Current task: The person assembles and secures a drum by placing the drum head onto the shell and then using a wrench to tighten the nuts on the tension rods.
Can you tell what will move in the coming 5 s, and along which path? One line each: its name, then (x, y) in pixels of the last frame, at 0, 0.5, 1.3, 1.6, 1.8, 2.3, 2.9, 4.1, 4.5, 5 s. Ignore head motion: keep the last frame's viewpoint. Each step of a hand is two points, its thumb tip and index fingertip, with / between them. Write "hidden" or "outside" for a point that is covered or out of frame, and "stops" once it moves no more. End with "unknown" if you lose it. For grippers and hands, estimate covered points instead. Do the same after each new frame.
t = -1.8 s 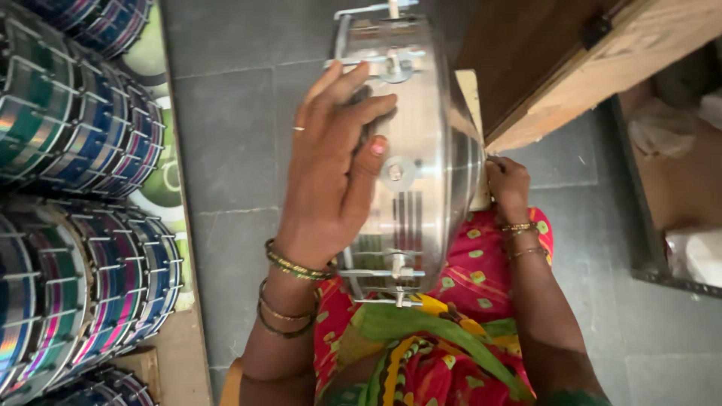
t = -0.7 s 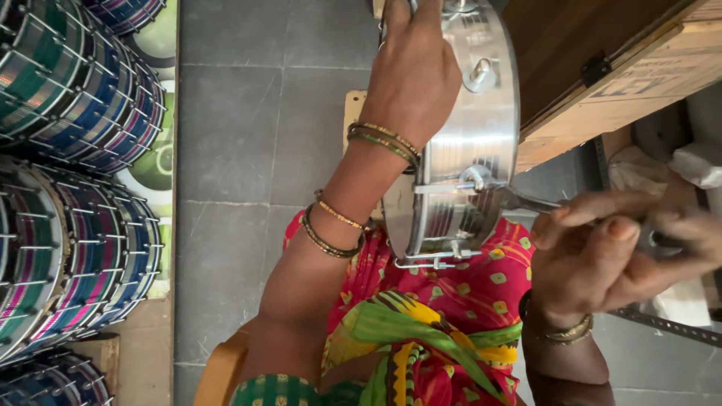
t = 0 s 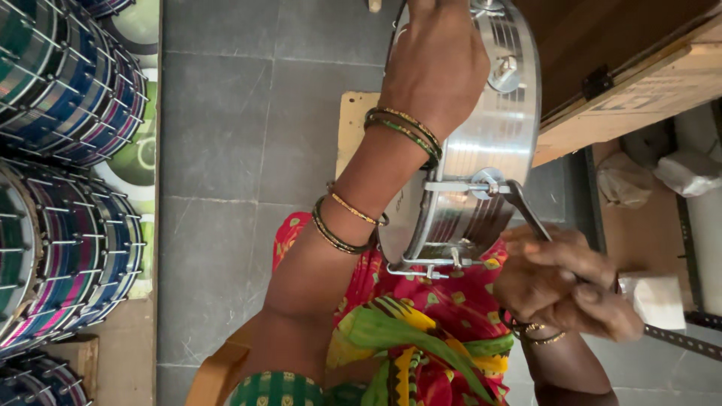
shiny steel drum: (472, 141) (471, 139) (462, 135) (451, 126) (449, 125) (449, 138) (454, 129) (454, 125) (453, 130) (458, 121)
open-ended steel wrench: (544, 235) (531, 225) (555, 174) (492, 195) (559, 237) (518, 127) (482, 214) (580, 145) (519, 121) (548, 194)
small metal nut: (505, 188) (500, 180) (491, 164) (485, 148) (482, 154) (482, 182) (480, 163) (485, 162) (485, 172) (486, 156)
left hand: (466, 26)/(461, 1) (471, 27)/(461, 11) (446, 16)/(441, 1) outside (429, 5)/(427, 2) (453, 29)/outside (453, 10)/(443, 15) (462, 2)/(451, 12) (471, 7)/(462, 8) outside/(456, 11)
right hand: (557, 299)/(590, 294) (538, 269)/(576, 278) (576, 166)/(587, 159) (470, 241)/(475, 244) (587, 271)/(581, 254) (532, 65)/(527, 55) (463, 252)/(469, 261) (663, 135)/(631, 144) (545, 61)/(545, 47) (558, 203)/(544, 204)

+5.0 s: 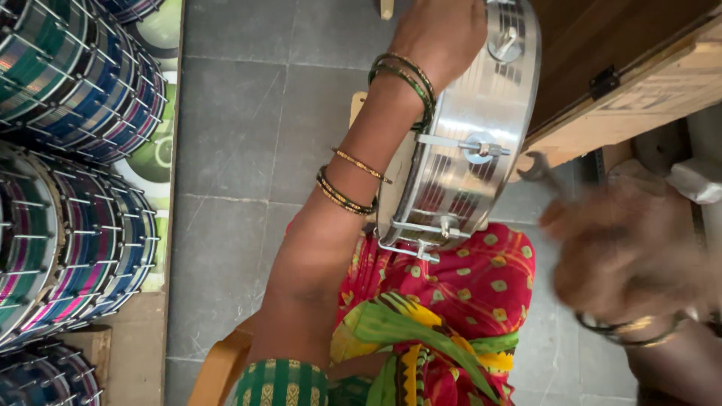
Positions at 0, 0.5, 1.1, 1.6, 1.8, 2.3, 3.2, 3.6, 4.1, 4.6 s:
open-ended steel wrench: (555, 186) (521, 111) (565, 137) (508, 144) (485, 196) (513, 114) (522, 119) (484, 192) (548, 161) hidden
small metal nut: (494, 150) (493, 159) (494, 152) (485, 155) (486, 154) (484, 160) (489, 165) (486, 161) (473, 156) (473, 156)
left hand: (478, 3)/(467, 17) (480, 8)/(470, 22) (474, 6)/(463, 20) (476, 9)/(466, 22) (472, 7)/(462, 15) (463, 12)/(456, 10) (463, 17)/(459, 11) (455, 17)/(460, 2) (447, 10)/(439, 15) (441, 3)/(432, 13)
right hand: (566, 195)/(551, 196) (539, 50)/(536, 43) (659, 92)/(619, 122) (504, 129)/(501, 133) (466, 249)/(469, 250) (538, 29)/(527, 19) (558, 47)/(544, 41) (460, 222)/(465, 218) (580, 142)/(572, 147) (465, 203)/(463, 186)

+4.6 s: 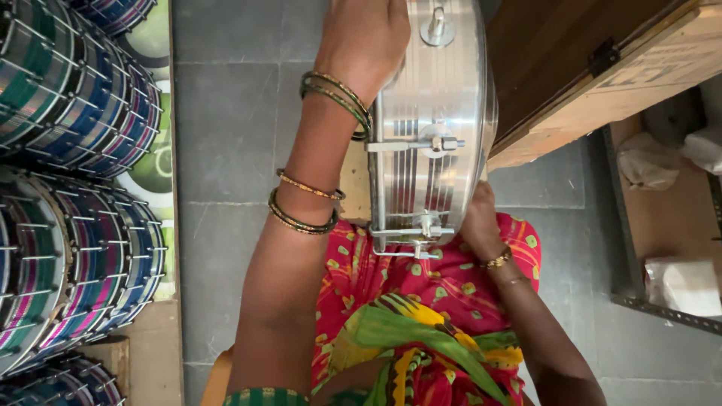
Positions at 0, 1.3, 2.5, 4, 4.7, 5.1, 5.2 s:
shiny steel drum: (429, 122) (416, 112) (427, 114) (433, 128) (426, 128) (417, 123) (418, 119)
hooked metal tension rod: (412, 145) (439, 134) (451, 136) (456, 142) (453, 132) (439, 130) (442, 130)
small metal nut: (449, 143) (440, 135) (455, 140) (475, 177) (466, 156) (448, 142) (448, 142)
left hand: outside/(392, 3) (432, 88)/(420, 26) (436, 100)/(435, 25) (438, 101)/(437, 29) (436, 105)/(433, 33) (416, 92)/(409, 19) (419, 99)/(414, 24)
right hand: (452, 194)/(449, 177) (463, 136)/(456, 114) (470, 144)/(466, 117) (482, 157)/(477, 132) (494, 154)/(483, 114) (489, 192)/(467, 153) (478, 179)/(479, 127)

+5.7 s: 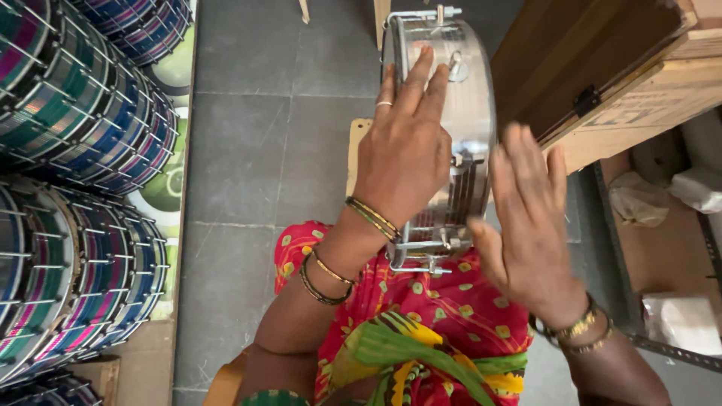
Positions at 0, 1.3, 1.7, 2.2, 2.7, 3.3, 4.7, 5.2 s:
shiny steel drum: (440, 141) (452, 141) (452, 143) (442, 142) (440, 142) (434, 145) (454, 145) (453, 145)
hooked metal tension rod: (456, 161) (438, 183) (438, 190) (433, 183) (427, 186) (429, 179) (441, 182) (440, 182)
small metal nut: (468, 161) (475, 183) (469, 186) (461, 178) (456, 189) (459, 181) (474, 193) (478, 191)
left hand: (436, 131)/(442, 68) (431, 189)/(400, 150) (423, 197)/(400, 166) (410, 189)/(395, 169) (401, 184)/(390, 171) (415, 186)/(395, 162) (424, 184)/(410, 154) (424, 185)/(410, 154)
right hand: (465, 221)/(492, 154) (481, 192)/(485, 176) (477, 196)/(484, 182) (474, 187)/(479, 172) (464, 201)/(472, 180) (470, 188)/(475, 170) (478, 200)/(488, 185) (485, 202)/(492, 177)

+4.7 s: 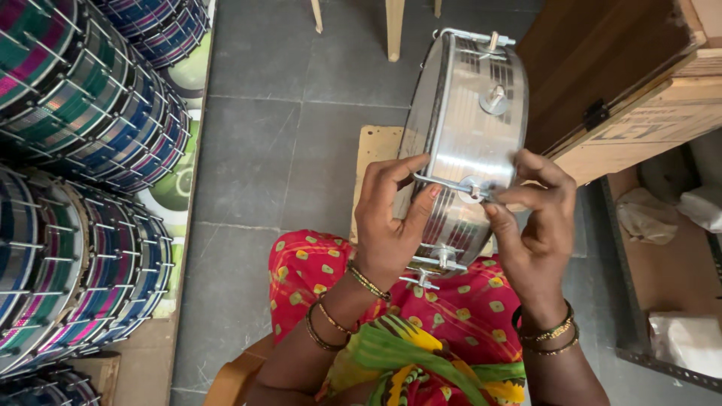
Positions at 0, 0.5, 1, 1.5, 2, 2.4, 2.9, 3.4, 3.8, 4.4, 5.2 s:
hooked metal tension rod: (451, 185) (450, 185) (452, 183) (454, 184) (454, 184) (454, 193) (453, 195) (440, 194) (452, 189) (440, 192) (468, 159)
small metal nut: (489, 196) (492, 195) (495, 192) (496, 195) (494, 194) (493, 197) (489, 199) (479, 198) (491, 193) (492, 200) (511, 197)
left hand: (434, 186)/(421, 157) (434, 188)/(421, 156) (435, 188)/(422, 156) (437, 187)/(424, 157) (437, 189)/(424, 157) (438, 199)/(425, 181) (439, 194)/(409, 185) (414, 175)/(393, 178) (422, 197)/(424, 171) (405, 175)/(398, 189) (468, 167)/(445, 163)
right hand: (487, 204)/(497, 189) (494, 206)/(502, 182) (496, 200)/(501, 175) (493, 201)/(498, 180) (490, 199)/(494, 179) (495, 201)/(498, 186) (491, 205)/(495, 189) (482, 204)/(486, 190) (493, 198)/(496, 184) (493, 207)/(497, 193) (501, 198)/(511, 186)

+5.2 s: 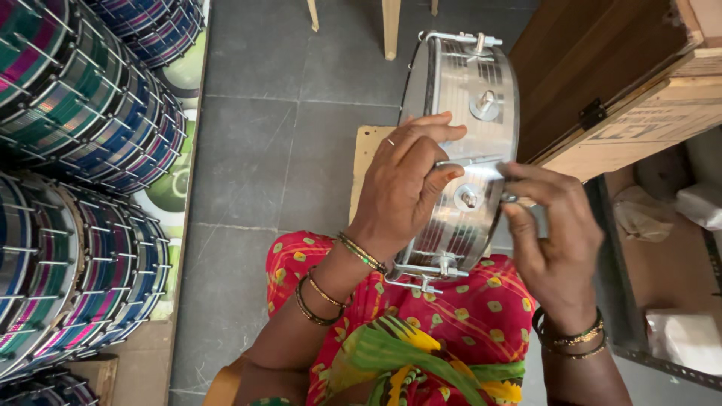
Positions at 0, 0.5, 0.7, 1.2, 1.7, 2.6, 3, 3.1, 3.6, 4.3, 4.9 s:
shiny steel drum: (460, 156) (464, 163) (464, 161) (460, 165) (460, 165) (459, 169) (450, 166) (448, 163) (447, 150) (435, 151) (441, 147)
hooked metal tension rod: (465, 161) (451, 174) (451, 176) (427, 174) (421, 184) (415, 171) (397, 141) (393, 128) (394, 93) (389, 91) (422, 199)
small metal nut: (509, 198) (469, 175) hidden hidden hidden hidden hidden hidden hidden hidden hidden
left hand: (464, 169)/(442, 166) (459, 183)/(441, 176) (461, 186)/(443, 176) (445, 183)/(446, 162) (445, 185)/(446, 164) (436, 167)/(439, 152) (430, 137)/(421, 111) (423, 128)/(415, 101) (422, 83)/(406, 64) (412, 76)/(405, 63) (426, 202)/(413, 190)
right hand: (499, 200)/(509, 187) (482, 190)/(477, 172) (477, 190)/(478, 174) (676, 133)/(680, 124) (661, 135)/(667, 125) (607, 211)/(612, 199) (660, 202)/(666, 188) (594, 190)/(594, 185) (465, 215)/(473, 218) (471, 231)/(477, 231) (468, 228)/(477, 226)

